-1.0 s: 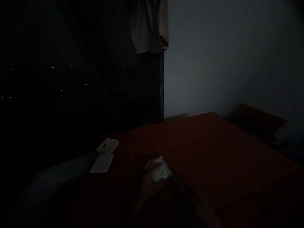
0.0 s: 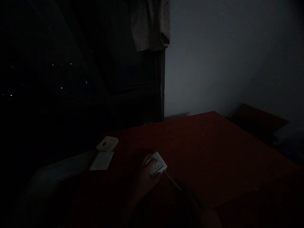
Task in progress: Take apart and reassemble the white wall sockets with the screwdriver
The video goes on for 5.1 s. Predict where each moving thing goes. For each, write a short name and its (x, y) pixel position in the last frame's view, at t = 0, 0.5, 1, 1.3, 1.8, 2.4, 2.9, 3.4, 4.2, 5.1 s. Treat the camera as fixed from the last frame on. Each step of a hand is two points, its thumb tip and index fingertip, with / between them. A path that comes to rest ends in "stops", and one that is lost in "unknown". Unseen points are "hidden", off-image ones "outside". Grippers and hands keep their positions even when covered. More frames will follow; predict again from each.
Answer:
green-handled screwdriver: (184, 194) (181, 194) (182, 188) (183, 189) (183, 183) (186, 161) (172, 155) (170, 153) (161, 152) (162, 151)
white square socket cover frame: (156, 164) (153, 162) (147, 147) (150, 144) (147, 145) stops
left hand: (158, 174)/(158, 161) (153, 167)/(152, 157) (147, 153)/(150, 143) (146, 151)/(153, 143) (158, 174)/(156, 157) (159, 180)/(155, 161) (160, 181)/(156, 161) stops
right hand: (189, 212)/(181, 187) (184, 199)/(179, 187) (184, 191)/(179, 181) (186, 192)/(180, 181) (186, 188)/(181, 180) (188, 161)/(186, 153) (170, 153)/(170, 151) (167, 148)/(169, 148) (161, 159)/(149, 144) (162, 151)/(155, 142)

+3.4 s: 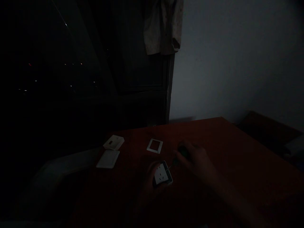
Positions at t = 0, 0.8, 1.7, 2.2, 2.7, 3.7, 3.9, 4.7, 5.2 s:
green-handled screwdriver: (179, 156) (170, 154) stops
left hand: (165, 183)/(162, 163) (166, 184)/(162, 163) (167, 184)/(163, 163) (168, 184)/(163, 163) (162, 175)/(161, 167) (166, 180)/(162, 164) (166, 183)/(161, 163) stops
right hand: (176, 151)/(178, 151) (170, 161)/(159, 146) (171, 153)/(164, 144) (171, 158)/(162, 145) (171, 157)/(163, 145) (169, 146)/(172, 145) (172, 156)/(163, 144) (170, 153)/(165, 143) (171, 155)/(166, 142)

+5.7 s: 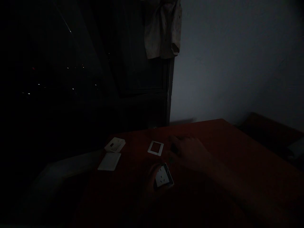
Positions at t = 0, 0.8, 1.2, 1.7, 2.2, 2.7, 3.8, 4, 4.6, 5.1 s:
green-handled screwdriver: (172, 155) (174, 155) (183, 153) (197, 163) (195, 167) (194, 163) (178, 159) (177, 159) (177, 159) (182, 155)
left hand: (166, 186)/(162, 165) (166, 186)/(162, 165) (167, 184)/(166, 164) (167, 174)/(169, 173) (167, 170)/(168, 173) (167, 169)/(169, 173) (167, 168)/(170, 173) (167, 168)/(169, 173) (167, 168)/(169, 172) (168, 173)/(168, 171)
right hand: (172, 151)/(170, 144) (175, 156)/(170, 145) (190, 155)/(180, 150) (203, 163)/(197, 158) (202, 167)/(196, 162) (198, 162)/(194, 156) (178, 162)/(174, 156) (183, 166)/(173, 158) (181, 157)/(175, 151) (185, 153)/(179, 146)

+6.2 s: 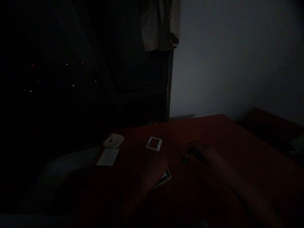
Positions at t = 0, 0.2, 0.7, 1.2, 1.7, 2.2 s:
green-handled screwdriver: (189, 157) (188, 158) (189, 160) (185, 154) (165, 159) (162, 157)
left hand: (163, 162)/(165, 164) (167, 160)/(164, 162) (128, 164)/(125, 171) (135, 171)/(132, 167) (161, 183)/(154, 161) (161, 183)/(154, 161)
right hand: (190, 156)/(186, 152) (190, 157)/(186, 152) (191, 159)/(187, 154) (188, 152)/(186, 149) (163, 160)/(160, 154) (159, 158)/(155, 152)

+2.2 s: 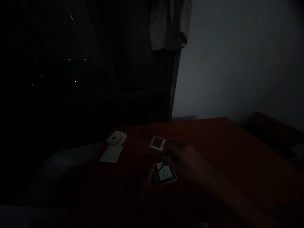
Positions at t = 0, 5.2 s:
green-handled screwdriver: (169, 156) (162, 154)
right hand: (166, 157)/(162, 151) (161, 157)/(157, 146)

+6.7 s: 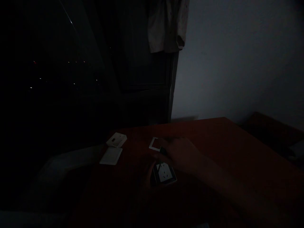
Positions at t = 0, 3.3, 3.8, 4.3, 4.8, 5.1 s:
green-handled screwdriver: (162, 154) (164, 155) (175, 155) (191, 157) (195, 159) (195, 160)
right hand: (159, 154)/(158, 145) (162, 162)/(157, 153) (181, 161)/(169, 162) (201, 161)/(191, 158) (204, 164)/(197, 158) (204, 163)/(198, 157)

